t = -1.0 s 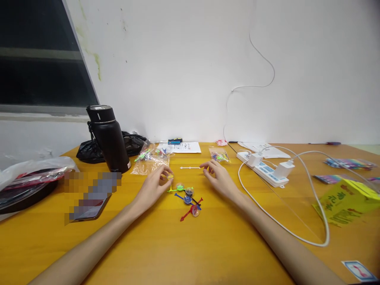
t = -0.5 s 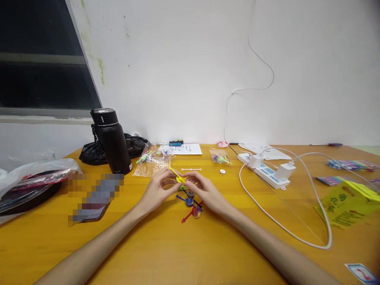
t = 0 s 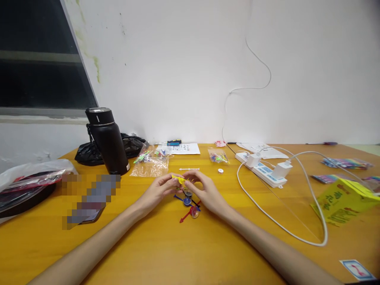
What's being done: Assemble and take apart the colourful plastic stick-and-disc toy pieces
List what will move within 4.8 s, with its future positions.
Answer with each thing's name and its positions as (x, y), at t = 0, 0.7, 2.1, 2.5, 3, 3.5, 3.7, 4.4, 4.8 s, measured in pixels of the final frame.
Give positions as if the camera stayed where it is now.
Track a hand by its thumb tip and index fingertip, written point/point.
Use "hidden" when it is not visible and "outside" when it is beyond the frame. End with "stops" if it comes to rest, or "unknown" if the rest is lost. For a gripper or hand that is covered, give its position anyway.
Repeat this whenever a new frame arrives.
yellow plastic arrow stick: (180, 180) (184, 186) (181, 187) (181, 190) (184, 186) (180, 179) (183, 174) (184, 168) (188, 172)
yellow plastic disc: (180, 181) (182, 184) (180, 184) (179, 186) (171, 180) (172, 178) (168, 175) (165, 177) (163, 179)
left hand: (179, 179)/(184, 180) (182, 188)/(181, 183) (183, 187)/(181, 190) (182, 189)/(180, 193) (174, 179)/(175, 184) (178, 180)/(174, 184) (175, 176)/(172, 180) (174, 174)/(171, 176) (172, 177)/(173, 177)
right hand: (186, 181)/(184, 177) (185, 183)/(184, 180) (184, 185)/(182, 186) (182, 187)/(181, 188) (183, 184)/(181, 186) (187, 182)/(184, 181) (189, 179)/(186, 175) (196, 171)/(195, 169) (200, 172)/(198, 171)

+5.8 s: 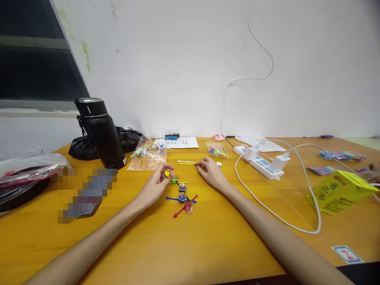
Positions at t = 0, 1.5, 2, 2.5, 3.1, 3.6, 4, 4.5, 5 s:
yellow plastic disc: (167, 173) (186, 170) (194, 166) (212, 163) stops
green plastic arrow stick: (176, 183) (176, 183) (176, 183) (176, 183) (176, 183) (177, 172) (179, 173) (177, 170) (180, 177)
green plastic disc: (175, 180) (175, 180) (175, 180) (175, 180) (175, 180) (173, 172) (179, 172) (176, 172) (178, 177)
left hand: (170, 179)/(174, 171) (172, 178)/(173, 170) (173, 176)/(173, 172) (171, 176)/(173, 173) (173, 184)/(179, 177) (175, 175)/(176, 172) (178, 177)/(179, 170) (177, 176)/(177, 174) (181, 179)/(179, 180)
right hand: (198, 167)/(195, 167) (187, 176)/(184, 165) (195, 167)/(194, 164) (213, 164)/(211, 161) (205, 165)/(200, 164) (194, 168)/(189, 167) (183, 178)/(183, 183) (180, 181)/(179, 184) (183, 179)/(175, 175)

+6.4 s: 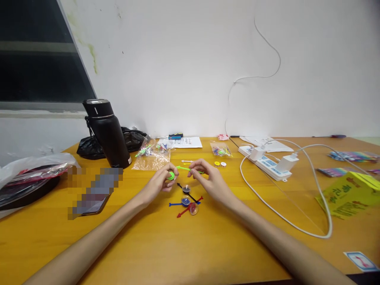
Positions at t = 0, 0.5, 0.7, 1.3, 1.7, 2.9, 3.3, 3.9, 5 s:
green plastic arrow stick: (185, 169) (188, 172) (184, 168) (184, 168) (181, 171) (190, 171) (194, 165) stops
green plastic disc: (171, 176) (168, 175) (165, 171) (163, 173) (165, 173) (162, 172) (169, 174) (184, 177) (233, 160)
left hand: (175, 175)/(177, 176) (180, 172)/(177, 175) (177, 169)/(174, 172) (176, 169)/(174, 170) (177, 173)/(174, 172) (174, 174)/(169, 172) (170, 172)/(179, 170) (182, 173)/(182, 173) (188, 192)/(192, 188)
right hand: (192, 170)/(189, 169) (190, 174)/(186, 172) (194, 169)/(191, 167) (195, 166)/(193, 169) (194, 167)/(192, 166) (200, 169)/(200, 170) (205, 166)/(203, 166) (187, 182)/(183, 172) (230, 160)/(236, 159)

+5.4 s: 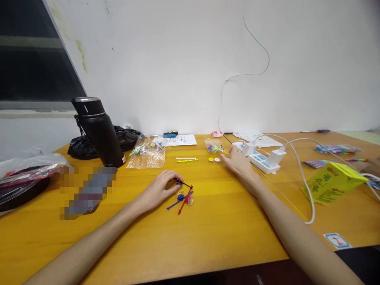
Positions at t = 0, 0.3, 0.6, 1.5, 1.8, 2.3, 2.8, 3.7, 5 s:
black plastic arrow stick: (183, 184) (182, 175) (180, 176) (181, 175) (179, 178) (179, 167) (178, 172) (183, 152) (184, 150)
black plastic disc: (178, 182) (178, 180) (178, 177) (180, 177) (179, 180) (167, 171) (163, 175) hidden hidden
left hand: (181, 186)/(184, 184) (178, 179)/(181, 179) (178, 177)/(180, 179) (182, 179)/(182, 179) (183, 183)/(180, 182) (176, 174)/(174, 172) (177, 172)/(173, 176) (173, 167)/(172, 172) (174, 168)/(173, 173)
right hand: (221, 155)/(227, 153) (195, 164)/(196, 167) (181, 177)/(175, 174) (182, 173)/(181, 176) (182, 177)/(181, 180) (185, 168)/(182, 169) (183, 172)/(179, 172) (195, 156)/(194, 155) (196, 156)/(196, 152)

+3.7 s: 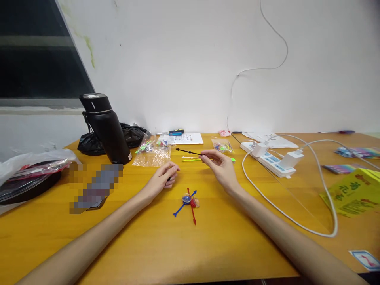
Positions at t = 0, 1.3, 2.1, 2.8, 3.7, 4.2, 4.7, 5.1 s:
black plastic arrow stick: (189, 151) (191, 150) (193, 159) stops
black plastic disc: hidden hidden (171, 180) hidden (183, 174) (200, 162) (223, 152) (223, 156)
left hand: (179, 167)/(178, 172) (180, 168)/(179, 173) (179, 170)/(179, 174) (173, 177)/(177, 169) (186, 178)/(184, 170) (182, 171)/(184, 172) (192, 201)/(195, 194) (194, 202)/(195, 195)
right hand: (202, 156)/(201, 154) (204, 156)/(203, 152) (202, 161)/(202, 159) (206, 162)/(201, 158) (189, 176)/(182, 169) (199, 166)/(201, 162) (223, 155)/(222, 152) (225, 156)/(225, 155)

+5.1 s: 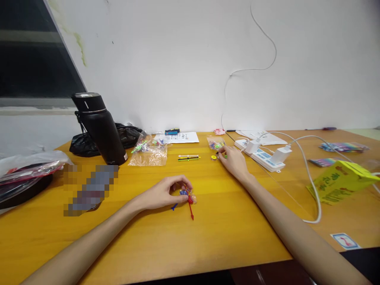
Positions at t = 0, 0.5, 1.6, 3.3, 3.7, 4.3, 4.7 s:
blue arrow stick with disc: (183, 194) (181, 190) (182, 170) (172, 202) (173, 202) (183, 168) (183, 168)
left hand: (192, 198)/(192, 191) (189, 185)/(188, 185) (176, 164)/(182, 168) (184, 194)/(182, 191) (182, 200)/(183, 191) (178, 165)/(184, 165) (183, 172)/(185, 168)
right hand: (220, 153)/(220, 153) (220, 153)/(218, 154) (184, 173)/(181, 168) (179, 210)/(172, 196) (178, 209)/(173, 196) (184, 172)/(182, 166) (185, 172)/(182, 165)

